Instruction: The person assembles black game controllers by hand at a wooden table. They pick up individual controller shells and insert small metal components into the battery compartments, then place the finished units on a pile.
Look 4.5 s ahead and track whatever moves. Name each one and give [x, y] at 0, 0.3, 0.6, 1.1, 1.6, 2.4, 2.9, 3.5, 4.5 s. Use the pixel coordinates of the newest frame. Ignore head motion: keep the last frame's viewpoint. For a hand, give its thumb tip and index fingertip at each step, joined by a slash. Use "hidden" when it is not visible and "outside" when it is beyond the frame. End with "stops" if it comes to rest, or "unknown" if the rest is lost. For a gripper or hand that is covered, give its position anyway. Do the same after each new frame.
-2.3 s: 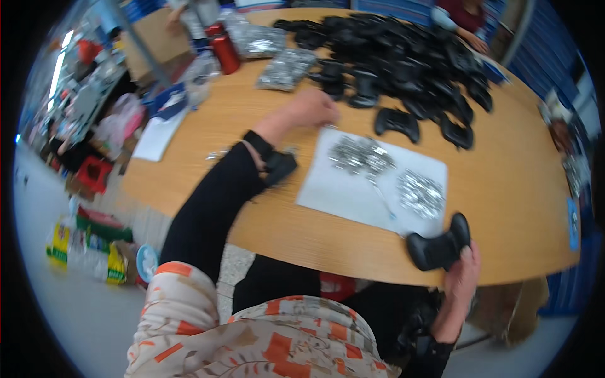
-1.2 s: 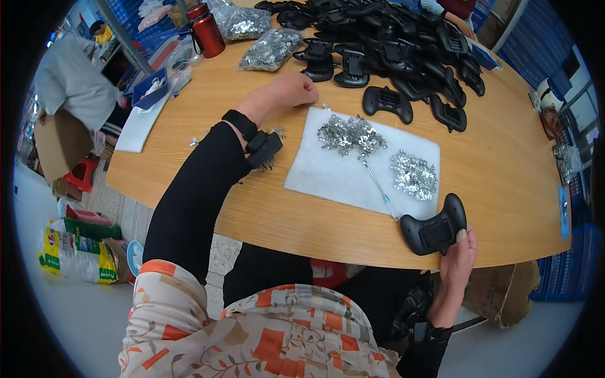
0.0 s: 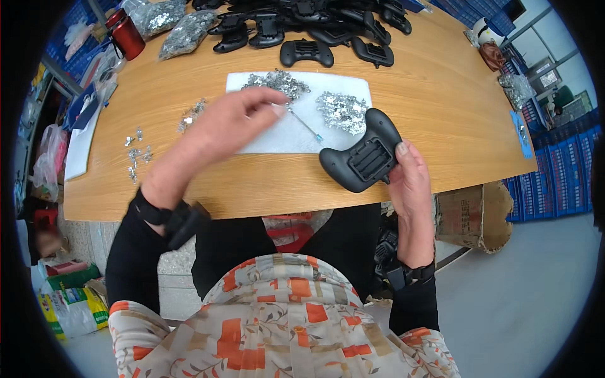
black game controller shell: [364, 156] [332, 164] [318, 182] [299, 170] [275, 159] [268, 154] [271, 156] [272, 155] [276, 176]
left hand: [277, 112]/[279, 101] [314, 148]/[323, 135] [299, 169]/[308, 165] [288, 152]/[297, 150] [274, 145]/[251, 116] [258, 142]/[257, 115] [262, 145]/[259, 116] [262, 141]/[260, 114] [265, 164]/[263, 130]
right hand: [402, 144]/[387, 138] [370, 142]/[353, 140] [349, 159]/[334, 158] [336, 156]/[324, 151] [348, 149]/[345, 143] [345, 126]/[346, 123] [293, 140]/[297, 138] [297, 157]/[284, 138] [289, 176]/[287, 161]

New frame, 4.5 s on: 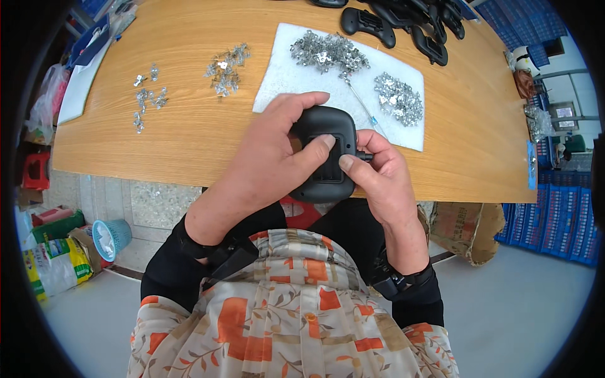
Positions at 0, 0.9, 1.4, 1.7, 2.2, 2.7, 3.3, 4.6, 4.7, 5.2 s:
black game controller shell: [327, 154] [287, 154] [264, 150] [297, 144] [309, 134] [268, 160] [262, 153] stops
small metal battery contact: hidden hidden hidden hidden hidden hidden hidden [268, 112] [270, 111] [279, 118]
left hand: [318, 137]/[324, 97] [295, 115]/[317, 114] [304, 149]/[313, 110] [306, 109]/[320, 101] [288, 110]/[277, 75] [265, 143]/[277, 121] [260, 143]/[269, 137] [259, 112]/[267, 114] [260, 112]/[267, 115] [250, 111]/[264, 101]
right hand: [342, 157]/[341, 139] [315, 125]/[307, 115] [335, 113]/[321, 109] [346, 151]/[333, 133] [348, 155]/[344, 131] [320, 79]/[319, 69] [338, 80]/[329, 70] [279, 117]/[281, 108] [282, 114]/[286, 106] [292, 122]/[293, 117]

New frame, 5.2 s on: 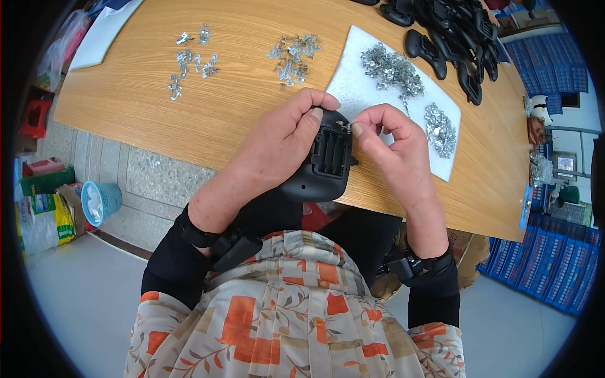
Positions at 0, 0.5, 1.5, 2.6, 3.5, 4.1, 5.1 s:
black game controller shell: [324, 156] [320, 156] [325, 148] [322, 149] [388, 143] [309, 147] [302, 142]
small metal battery contact: [345, 126] [334, 133] hidden hidden hidden hidden hidden
left hand: [319, 110]/[332, 103] [324, 120]/[330, 109] [314, 112]/[329, 94] [331, 127]/[356, 128] [355, 128]/[359, 102] [289, 158]/[303, 124] [300, 108]/[308, 112]
right hand: [359, 133]/[359, 128] [346, 139]/[348, 133] [370, 138]/[378, 111] [370, 141]/[360, 125] [410, 174]/[401, 142] [357, 116]/[353, 95] [321, 104]/[321, 95]

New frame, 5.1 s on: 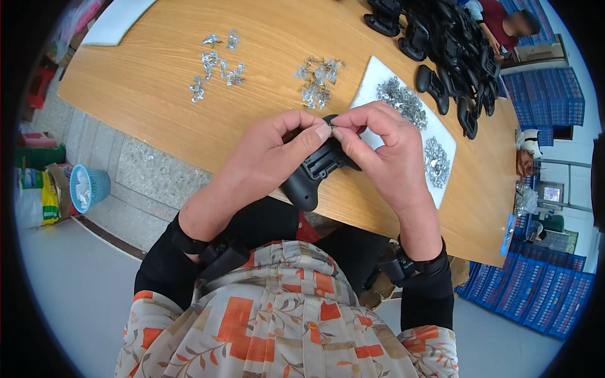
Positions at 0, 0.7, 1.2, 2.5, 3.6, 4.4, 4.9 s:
black game controller shell: [320, 164] [334, 166] [332, 170] [341, 176] [335, 164] [333, 160] [350, 168]
small metal battery contact: [332, 127] [364, 146] hidden hidden hidden hidden hidden
left hand: [324, 133]/[327, 136] [333, 146]/[340, 144] [328, 151]/[337, 145] [341, 158]/[349, 122] [348, 151]/[359, 147] [347, 148]/[362, 163] [348, 146]/[360, 135]
right hand: [343, 132]/[344, 123] [370, 154]/[375, 152] [361, 162]/[367, 163] [385, 161]/[367, 164] [393, 160]/[377, 152] [365, 150]/[368, 140] [392, 189]/[379, 172]

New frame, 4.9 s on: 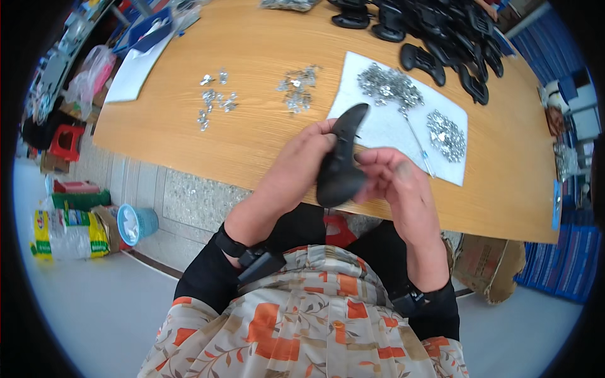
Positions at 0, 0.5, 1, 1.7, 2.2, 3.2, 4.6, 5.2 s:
black game controller shell: [340, 158] [277, 166] [267, 172] [262, 170] [272, 174] [282, 174] [308, 173] [314, 170]
small metal battery contact: hidden hidden [235, 103] [260, 121] [274, 129] [278, 146] hidden hidden
left hand: [329, 136]/[345, 126] [264, 143]/[273, 118] [260, 152]/[269, 145] [253, 132]/[268, 137] [264, 140]/[275, 139] [269, 151]/[274, 130] [291, 163]/[298, 124] [293, 164]/[303, 124]
right hand: [375, 166]/[362, 153] [334, 145]/[327, 141] [242, 93]/[238, 89] [262, 118]/[265, 116] [284, 131]/[287, 129] [288, 153]/[290, 150] [317, 143]/[319, 137] [319, 147]/[321, 139]

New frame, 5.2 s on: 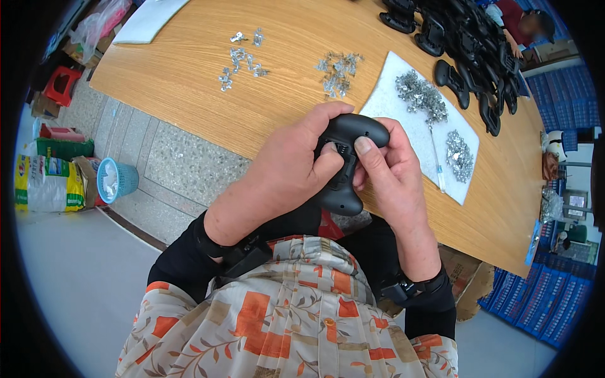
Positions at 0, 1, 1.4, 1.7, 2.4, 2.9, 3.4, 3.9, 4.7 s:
black game controller shell: [346, 161] [317, 144] [318, 147] [353, 172] [441, 264] [443, 264] [426, 286] hidden hidden
black game controller shell: [452, 81] [452, 81] [452, 81] [452, 81] [452, 81] [452, 81] [452, 81] [451, 82] [495, 198]
left hand: [324, 149]/[344, 111] [333, 125]/[361, 133] [336, 129]/[372, 133] [368, 138]/[413, 166] [437, 263]/[435, 254] [442, 256]/[437, 256] [466, 244]/[455, 236] [449, 80]/[459, 66] [475, 182]/[528, 179]
right hand: [359, 139]/[359, 131] [349, 143]/[348, 137] [369, 143]/[363, 139] [428, 163]/[423, 148] [467, 268]/[463, 262] [465, 271]/[461, 264] [444, 295]/[440, 288] [416, 298]/[419, 296] [487, 230]/[494, 214]

